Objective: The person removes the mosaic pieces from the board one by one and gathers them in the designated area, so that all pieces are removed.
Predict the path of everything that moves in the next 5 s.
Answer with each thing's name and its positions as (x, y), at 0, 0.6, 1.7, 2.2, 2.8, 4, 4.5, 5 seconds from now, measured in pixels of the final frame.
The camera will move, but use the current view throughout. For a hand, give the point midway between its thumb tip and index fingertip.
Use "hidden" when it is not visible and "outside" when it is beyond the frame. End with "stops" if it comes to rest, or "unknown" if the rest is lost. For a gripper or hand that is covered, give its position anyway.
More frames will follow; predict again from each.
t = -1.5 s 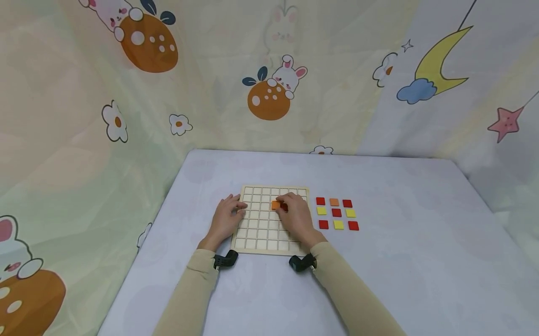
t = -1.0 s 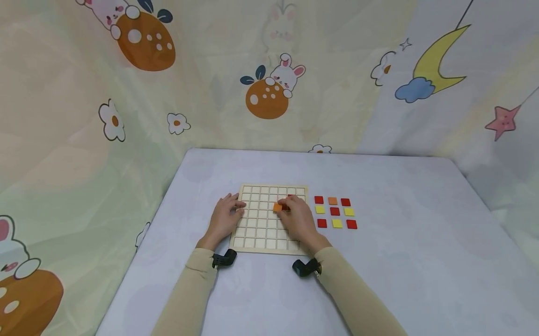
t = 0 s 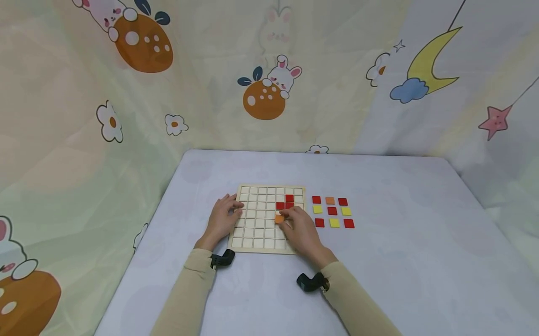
orange square mosaic tile: (279, 219) (284, 224) (303, 233) (313, 234) (318, 235) stops
right hand: (280, 219) (286, 224) (307, 234) (316, 239) (321, 239) (323, 237) (325, 233) (321, 226)

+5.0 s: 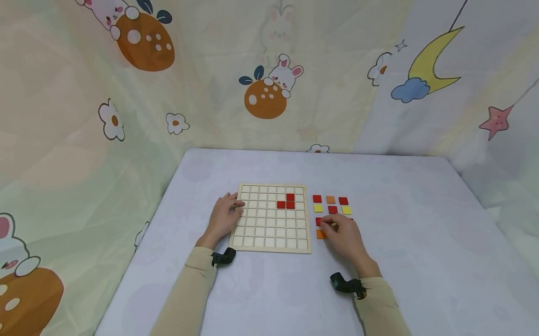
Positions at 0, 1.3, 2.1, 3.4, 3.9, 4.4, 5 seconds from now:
red square mosaic tile: (291, 205) (291, 205) (291, 205) (291, 204) (293, 207) (300, 212) (311, 217)
right hand: (322, 225) (296, 213) (294, 207) (291, 206) (295, 206) (302, 213) (313, 219)

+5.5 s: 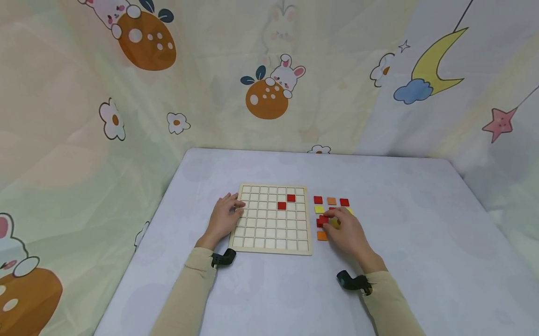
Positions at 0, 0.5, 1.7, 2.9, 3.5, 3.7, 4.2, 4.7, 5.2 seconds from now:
red square mosaic tile: (323, 219) (330, 223) (338, 233) stops
right hand: (326, 222) (332, 226) (340, 235) (341, 238) (341, 236) (345, 230) (338, 223) (321, 222) (297, 220)

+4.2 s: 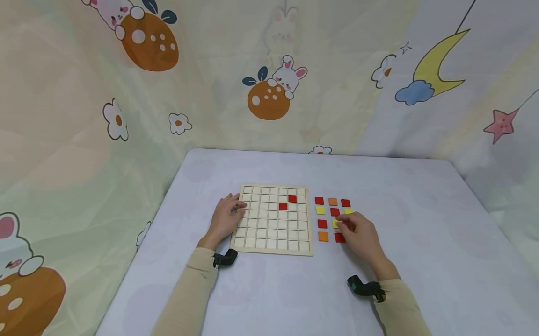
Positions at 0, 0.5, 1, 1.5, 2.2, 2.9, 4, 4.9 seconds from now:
red square mosaic tile: (283, 206) (283, 206) (283, 206) (283, 206) (283, 206) (284, 207) (293, 205) (327, 195)
right hand: (339, 223) (323, 222) (299, 221) (288, 215) (284, 209) (283, 206) (295, 205) (330, 197)

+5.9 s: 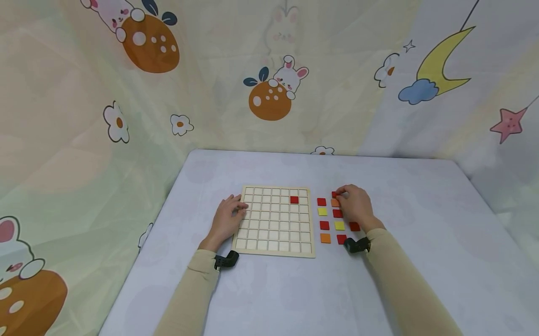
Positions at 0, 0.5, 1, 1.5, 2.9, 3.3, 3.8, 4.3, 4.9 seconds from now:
right hand: (340, 196) (339, 196) (338, 196) (335, 194) (295, 202) (295, 200) (294, 200) (294, 200) (303, 204)

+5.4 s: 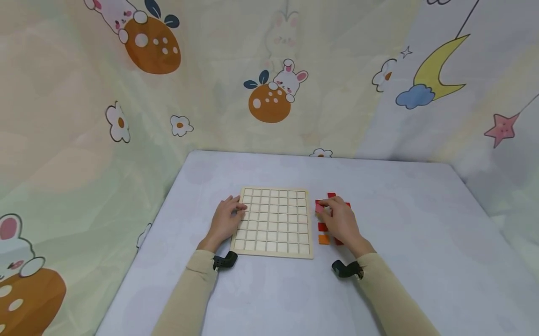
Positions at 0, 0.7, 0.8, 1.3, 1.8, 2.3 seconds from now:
red square mosaic tile: (320, 208) (341, 211) (344, 212) (356, 212) (362, 213) (364, 216)
right hand: (321, 208) (345, 212) (348, 212) (360, 212) (367, 213) (368, 216)

